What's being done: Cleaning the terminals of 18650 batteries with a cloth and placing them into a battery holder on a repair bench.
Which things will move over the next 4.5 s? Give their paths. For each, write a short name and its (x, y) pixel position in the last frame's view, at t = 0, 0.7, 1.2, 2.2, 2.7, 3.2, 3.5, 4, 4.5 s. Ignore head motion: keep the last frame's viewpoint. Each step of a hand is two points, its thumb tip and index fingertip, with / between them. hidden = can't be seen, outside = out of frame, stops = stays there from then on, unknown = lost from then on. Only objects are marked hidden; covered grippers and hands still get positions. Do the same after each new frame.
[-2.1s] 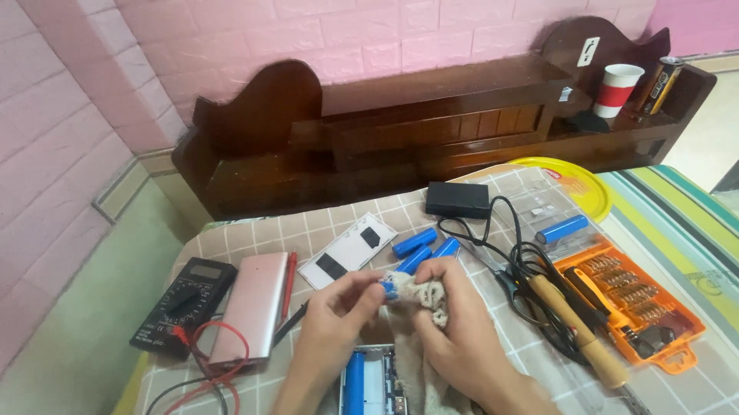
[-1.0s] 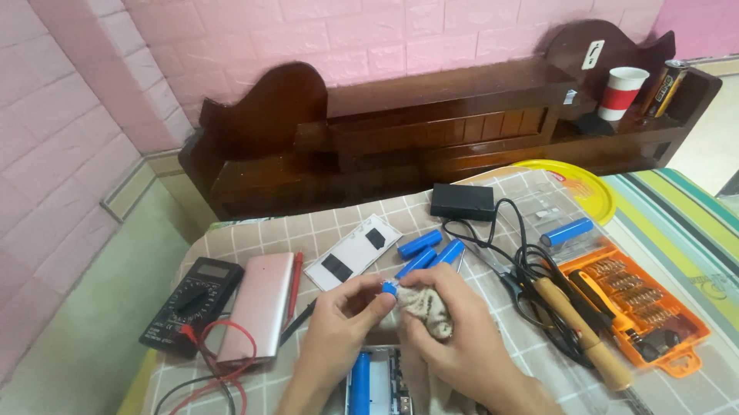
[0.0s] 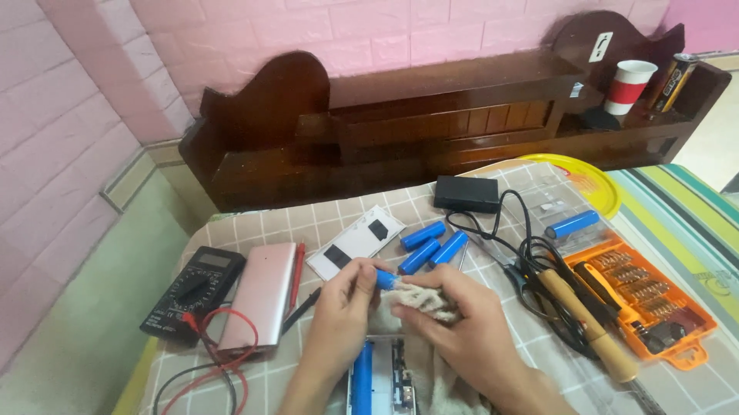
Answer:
beige cloth: (430, 346) (433, 360) (432, 354) (430, 355) (434, 352) (431, 356) (428, 345) (430, 344) (434, 352)
left hand: (375, 264)/(396, 279) (359, 259)/(390, 263) (382, 274)/(406, 270) (361, 258)/(390, 274) (364, 258)/(388, 268) (423, 296)/(416, 281) (390, 272)/(403, 249) (402, 289)/(400, 278) (397, 279)/(385, 297)
right hand: (397, 313)/(402, 284) (427, 320)/(388, 294) (414, 293)/(402, 281) (397, 322)/(381, 295) (408, 293)/(411, 266) (410, 304)/(401, 288) (400, 303)/(410, 268) (430, 278)/(421, 256) (415, 293)/(420, 268)

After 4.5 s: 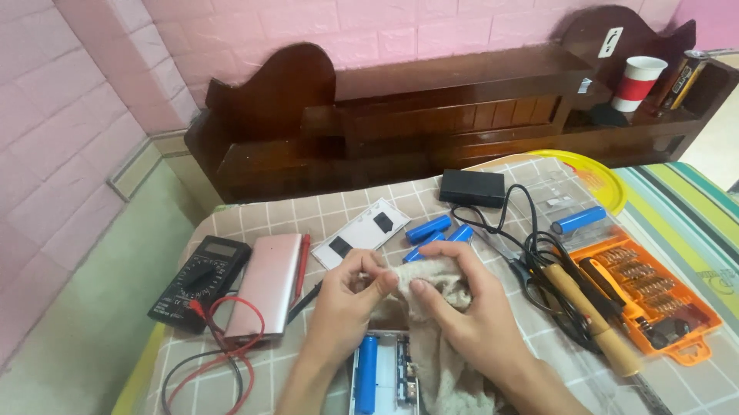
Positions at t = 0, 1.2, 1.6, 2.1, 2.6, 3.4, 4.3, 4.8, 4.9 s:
beige cloth: (436, 340) (433, 345) (435, 317) (442, 302) (449, 313) (435, 288) (466, 330) (457, 336) (457, 336)
blue 18650 battery: hidden hidden hidden (420, 251) (427, 250) (403, 257) (368, 251) (382, 263) (397, 250)
white battery holder case: (386, 376) (386, 376) (386, 376) (386, 376) (375, 342) (386, 327) stops
blue 18650 battery: (366, 373) (366, 373) (366, 373) (366, 373) (350, 323) (367, 288) stops
left hand: (400, 268)/(389, 286) (392, 269)/(385, 283) (403, 274)/(407, 262) (399, 282)/(381, 266) (359, 340)/(345, 329) (405, 268)/(407, 258) (337, 241)/(361, 250) (359, 244)/(376, 247) (353, 246)/(374, 241)
right hand: (419, 283)/(423, 258) (421, 287)/(419, 265) (422, 295)/(410, 257) (434, 260)/(432, 242) (446, 258)/(440, 238) (438, 280)/(422, 249) (495, 238)/(485, 260) (392, 286)/(376, 254) (405, 274)/(398, 241)

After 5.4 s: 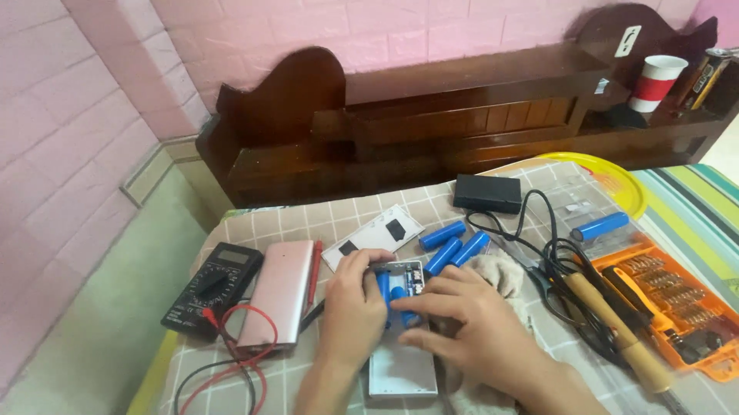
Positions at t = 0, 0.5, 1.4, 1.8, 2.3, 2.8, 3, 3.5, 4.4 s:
blue 18650 battery: (404, 307) (413, 284) (401, 337) (406, 292) (407, 290) (401, 289) (404, 296) stops
blue 18650 battery: (443, 256) (443, 256) (443, 256) (443, 256) (443, 256) (455, 264) (459, 252) (425, 260) (398, 274)
white battery holder case: (401, 337) (401, 337) (405, 339) (402, 334) (402, 331) (413, 325) (411, 332) stops
left hand: (368, 274)/(393, 262) (398, 278)/(418, 272) (362, 252)/(389, 259) (378, 257)/(396, 255) (407, 323)/(419, 284) (414, 320)/(409, 272) (427, 301)/(410, 268) (445, 299)/(432, 272) (368, 262)/(395, 278)
right hand: (398, 340)/(391, 309) (435, 271)/(425, 271) (402, 380)/(398, 309) (411, 318)/(409, 283) (485, 263)/(467, 263) (439, 285)/(449, 258) (448, 276)/(442, 261) (438, 287)/(427, 280) (487, 300)/(494, 294)

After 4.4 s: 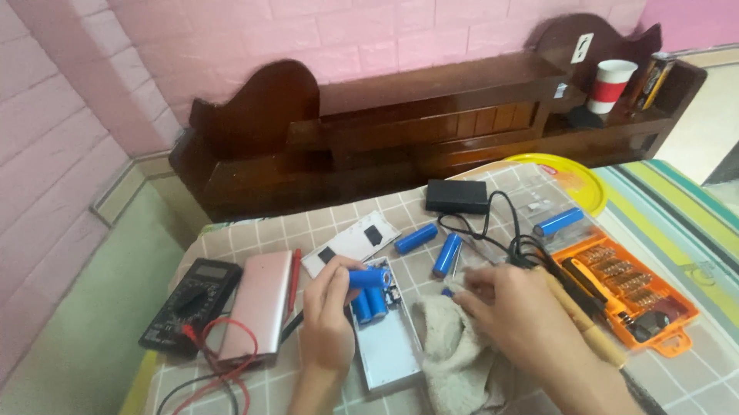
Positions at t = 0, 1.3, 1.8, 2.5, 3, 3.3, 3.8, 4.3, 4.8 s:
beige cloth: (456, 357) (430, 326) (423, 319) (423, 324) (417, 313) (423, 321) stops
blue 18650 battery: (368, 278) (372, 264) (358, 267) hidden hidden hidden (370, 252) (355, 258) (370, 260)
left hand: (342, 268)/(369, 282) (366, 263)/(379, 263) (369, 266)/(378, 263) (366, 267)/(379, 248) (381, 267)/(382, 243) (381, 268)/(378, 249) (371, 263)/(394, 255) (365, 263)/(378, 258) (387, 271)/(388, 247)
right hand: (456, 297)/(463, 291) (428, 268)/(408, 242) (402, 276)/(401, 262) (401, 271)/(396, 238) (399, 285)/(395, 259) (395, 282)/(401, 259) (394, 307)/(384, 261) (406, 268)/(387, 254) (406, 269)/(397, 246)

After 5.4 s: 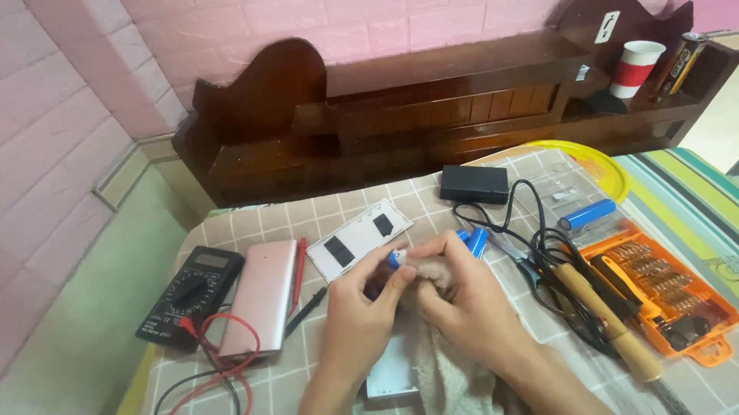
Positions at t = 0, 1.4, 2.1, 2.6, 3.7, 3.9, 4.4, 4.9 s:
beige cloth: (445, 346) (444, 349) (447, 357) (449, 367) (443, 358) (437, 358) (438, 360) (439, 367)
blue 18650 battery: (395, 259) hidden (406, 269) (386, 264) (387, 263) (385, 262) (381, 260) (376, 257)
left hand: (413, 266)/(409, 244) (390, 256)/(403, 285) (395, 255)/(400, 298) (399, 261)/(406, 285) (400, 262)/(389, 298) (382, 253)/(382, 298) (383, 253)/(371, 301) (366, 247)/(376, 287)
right hand: (419, 283)/(414, 264) (402, 287)/(401, 265) (415, 271)/(422, 262) (405, 285)/(396, 264) (407, 287)/(407, 268) (401, 288)/(387, 261) (405, 285)/(411, 274) (390, 328)/(384, 266)

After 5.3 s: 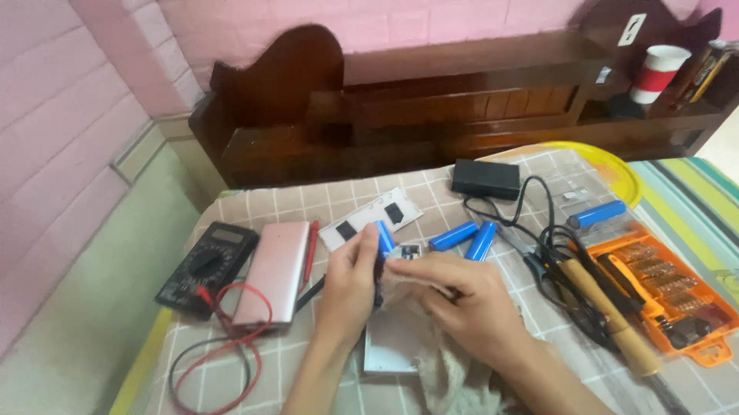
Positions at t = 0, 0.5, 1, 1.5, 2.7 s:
blue 18650 battery: (385, 237) (400, 245) (390, 241) (395, 252) (394, 227)
left hand: (372, 226)/(381, 265) (414, 252)/(405, 270) (389, 239)/(406, 245) (410, 249)/(391, 280) (398, 244)/(407, 267)
right hand: (409, 288)/(388, 263) (410, 281)/(420, 245) (407, 274)/(416, 257) (437, 250)/(425, 247) (408, 280)/(408, 259)

